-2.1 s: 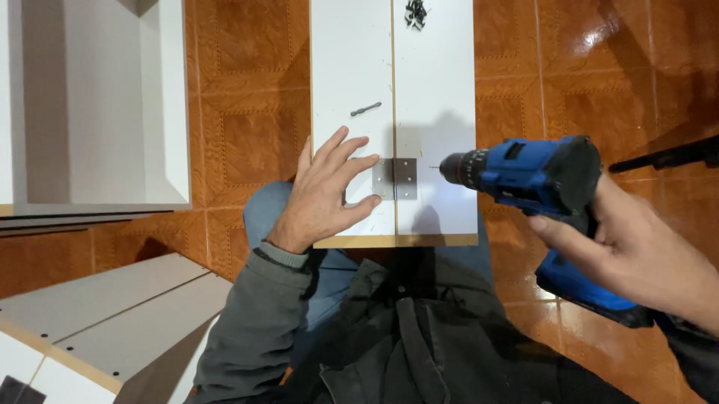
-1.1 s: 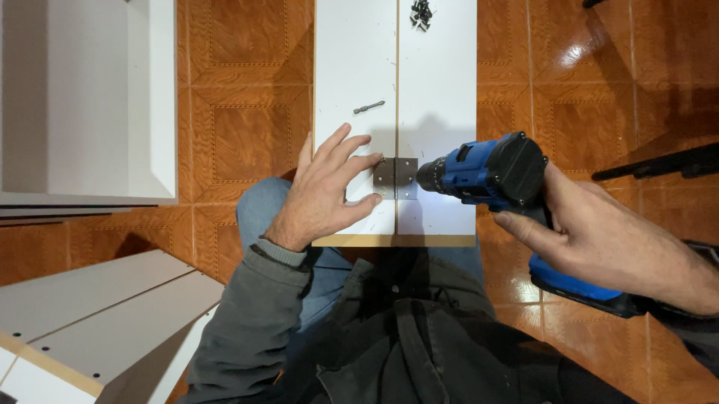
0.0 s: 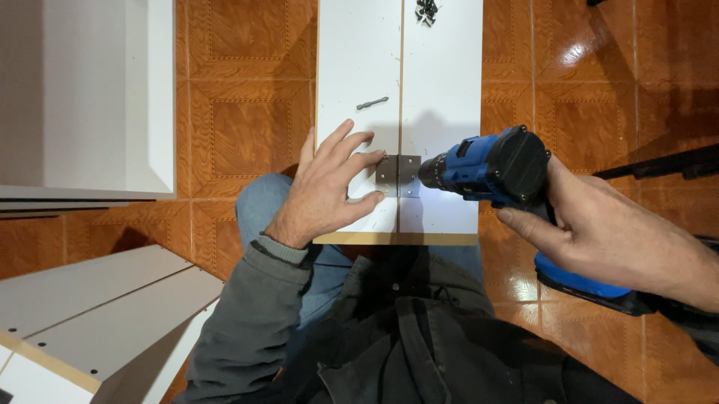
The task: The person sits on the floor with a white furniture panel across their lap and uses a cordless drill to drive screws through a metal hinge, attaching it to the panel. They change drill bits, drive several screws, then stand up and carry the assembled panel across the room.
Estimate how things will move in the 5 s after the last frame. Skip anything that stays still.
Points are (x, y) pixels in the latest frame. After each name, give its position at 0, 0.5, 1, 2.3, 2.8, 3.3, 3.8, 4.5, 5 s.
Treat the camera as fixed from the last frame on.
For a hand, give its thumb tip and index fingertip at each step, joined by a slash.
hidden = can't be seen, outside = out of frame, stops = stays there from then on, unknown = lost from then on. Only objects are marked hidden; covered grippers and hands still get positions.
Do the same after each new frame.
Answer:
blue and black cordless drill: (501, 175) (501, 175) (499, 176) (478, 163) (481, 165) (475, 167) (481, 164) (604, 201) (638, 224)
thin twist drill bit: (415, 175) (414, 174) (413, 176) hidden hidden hidden (408, 174) (472, 164) (492, 160)
left hand: (380, 200)/(379, 159) (379, 198)/(379, 158) (379, 198)/(378, 159) (380, 199)/(380, 157) (379, 199)/(377, 157) (381, 199)/(379, 158) (380, 200)/(380, 161) (377, 200)/(378, 159) (382, 193)/(363, 127)
right hand: (507, 221)/(533, 191) (511, 221)/(539, 198) (510, 223)/(533, 192) (500, 209)/(516, 172) (490, 212)/(508, 170) (494, 209)/(512, 174) (509, 213)/(516, 179) (587, 245)/(591, 193) (604, 261)/(598, 242)

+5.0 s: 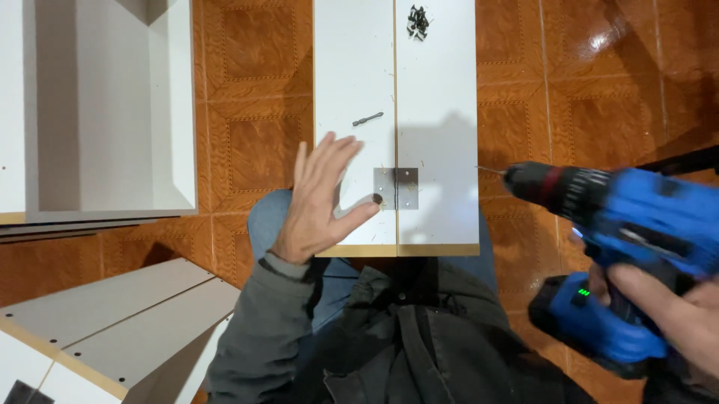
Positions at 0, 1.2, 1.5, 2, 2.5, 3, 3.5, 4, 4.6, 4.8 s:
blue and black cordless drill: (646, 230) (499, 272) (505, 258) (529, 264) (525, 266) (532, 263) (500, 264) (504, 265) (521, 274) (522, 273)
thin twist drill bit: (489, 169) hidden hidden (365, 140) (362, 144) stops
gray screwdriver bit: (367, 119) (367, 119) (367, 119) (367, 119) (377, 113) (417, 164) (475, 239) (476, 237) stops
left hand: (376, 207)/(355, 144) (512, 264)/(497, 232) (475, 243)/(483, 231) (369, 147)/(363, 137) (384, 115)/(374, 102) (464, 163)/(476, 140) (467, 243)/(478, 233) (473, 241)/(485, 231) (483, 242)/(493, 235) (484, 243)/(494, 237)
right hand: (611, 270)/(605, 250) (496, 278)/(457, 294) (517, 276)/(465, 282) (543, 288)/(488, 278) (536, 288)/(483, 280) (551, 291)/(486, 287) (509, 279)/(480, 298) (512, 281)/(480, 300) (511, 290)/(481, 299) (513, 290)/(479, 296)

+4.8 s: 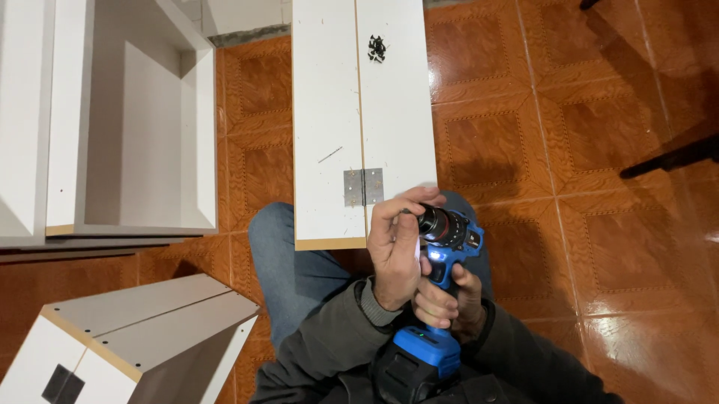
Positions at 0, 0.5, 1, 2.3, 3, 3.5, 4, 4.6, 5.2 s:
blue and black cordless drill: (455, 245) (444, 252) (452, 249) (557, 242) (486, 262) (464, 261) (456, 207) (394, 175) (388, 178)
gray screwdriver bit: (413, 213) (434, 233) (448, 231) (472, 198) (376, 222) (359, 225) (353, 209) (320, 198) (315, 202)
small black screw: hidden hidden hidden hidden (357, 216) (352, 221) (350, 210) (348, 199) (343, 203)
left hand: (408, 214)/(417, 209) (482, 258)/(465, 235) (490, 250)/(476, 235) (353, 39)/(357, 42) (343, 212)/(357, 213) (338, 219)/(348, 219) (344, 215)/(349, 206) (331, 210)/(347, 195) (331, 209)/(336, 191)
right hand: (460, 266)/(429, 273) (470, 278)/(454, 309) (471, 284)/(454, 294) (546, 271)/(510, 249) (464, 302)/(461, 284) (448, 290)/(448, 269) (462, 251)/(453, 230) (406, 221)/(412, 190) (404, 216)/(414, 185)

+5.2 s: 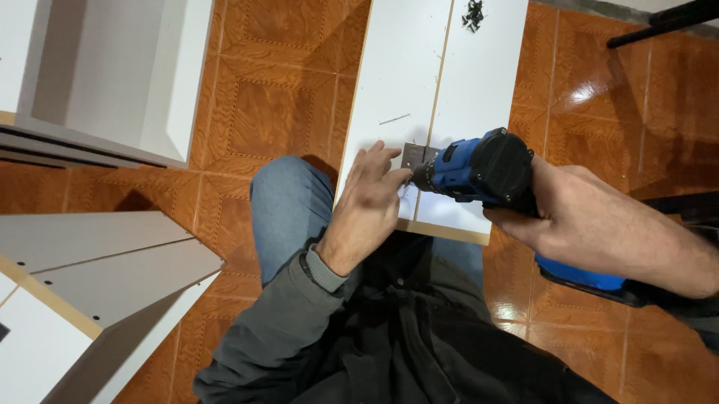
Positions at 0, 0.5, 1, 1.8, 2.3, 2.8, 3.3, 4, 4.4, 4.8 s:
blue and black cordless drill: (485, 174) (469, 165) (469, 165) (496, 163) (604, 222) (611, 231) (564, 193) (543, 186) (548, 191) (544, 200)
gray screwdriver bit: (408, 182) hidden hidden hidden (507, 179) (522, 187) (454, 158) (428, 167) (430, 173) (430, 183)
small black screw: hidden hidden hidden hidden hidden hidden hidden (421, 167) (423, 173) (423, 183)
left hand: (393, 189)/(406, 170) (398, 186)/(402, 168) (396, 188)/(400, 168) (393, 181)/(395, 167) (462, 25)/(463, 12) (469, 13)/(462, 13) (424, 153)/(424, 147) (415, 170)/(423, 166) (417, 174)/(427, 173) (415, 179)/(426, 180)
right hand: (499, 221)/(509, 189) (496, 213)/(505, 182) (495, 211)/(498, 171) (513, 212)/(507, 176) (589, 262)/(585, 230) (590, 264)/(590, 233) (553, 236)/(548, 201) (532, 231)/(532, 208) (535, 238)/(534, 217) (542, 251)/(540, 226)

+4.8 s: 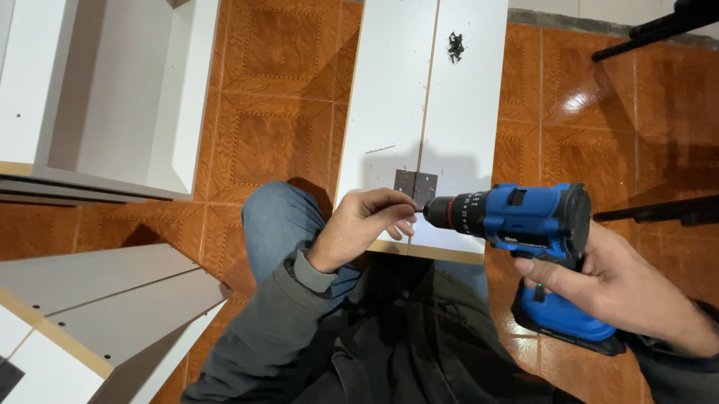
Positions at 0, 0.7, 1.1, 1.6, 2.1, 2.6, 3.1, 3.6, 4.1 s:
blue and black cordless drill: (528, 222) (509, 170) (484, 160) (470, 160) (455, 154) (453, 152) (453, 156) (598, 210) (592, 251)
gray screwdriver bit: (419, 210) (417, 172) (409, 174) (402, 175) hidden hidden hidden (486, 168) (521, 189)
small black screw: (412, 210) (411, 172) (401, 177) (398, 179) hidden hidden hidden (401, 173) (401, 173)
left hand: (404, 207)/(415, 208) (394, 186)/(418, 174) (390, 186)/(411, 177) (389, 181)/(403, 168) (399, 207)/(396, 184) (398, 206)/(394, 186) (396, 208)/(392, 186) (424, 110)/(421, 101) (451, 59)/(444, 52)
right hand: (529, 271)/(526, 247) (513, 221)/(514, 188) (488, 210)/(491, 170) (477, 205)/(477, 161) (479, 197)/(469, 148) (477, 196)/(466, 150) (479, 196)/(476, 158) (571, 251)/(576, 220) (562, 273)/(566, 249)

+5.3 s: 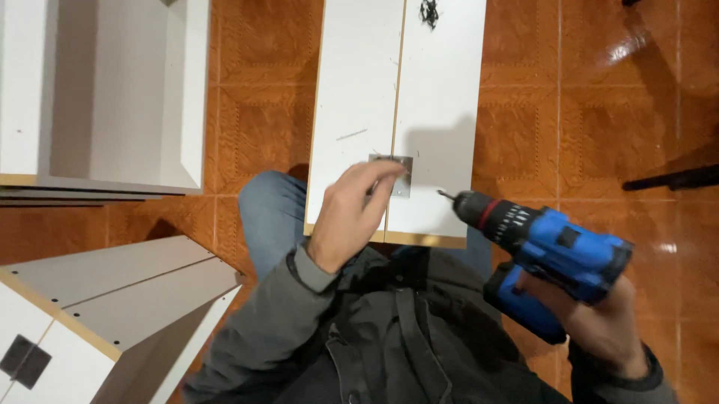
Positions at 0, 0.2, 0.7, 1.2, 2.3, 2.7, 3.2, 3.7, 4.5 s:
blue and black cordless drill: (556, 252) (525, 252) (509, 254) (508, 263) (463, 165) (451, 153) (453, 155) (453, 164) (603, 255)
gray screwdriver bit: (445, 194) (416, 207) (406, 213) (412, 223) (400, 182) hidden hidden hidden (518, 201)
small black screw: hidden (403, 195) (401, 208) (409, 219) (402, 184) hidden hidden hidden (406, 180)
left hand: (391, 182)/(401, 167) (390, 204)/(394, 188) (391, 214)/(395, 205) (399, 225)/(401, 215) (354, 179)/(361, 157) (328, 180)/(325, 160) (323, 173)/(316, 155) (317, 173)/(313, 153) (405, 37)/(408, 30)
right hand: (528, 276)/(532, 257) (510, 290)/(514, 261) (495, 291)/(496, 257) (510, 303)/(502, 262) (486, 215)/(491, 175) (482, 203)/(477, 157) (476, 201)/(478, 163) (490, 201)/(491, 167) (576, 280)/(584, 258)

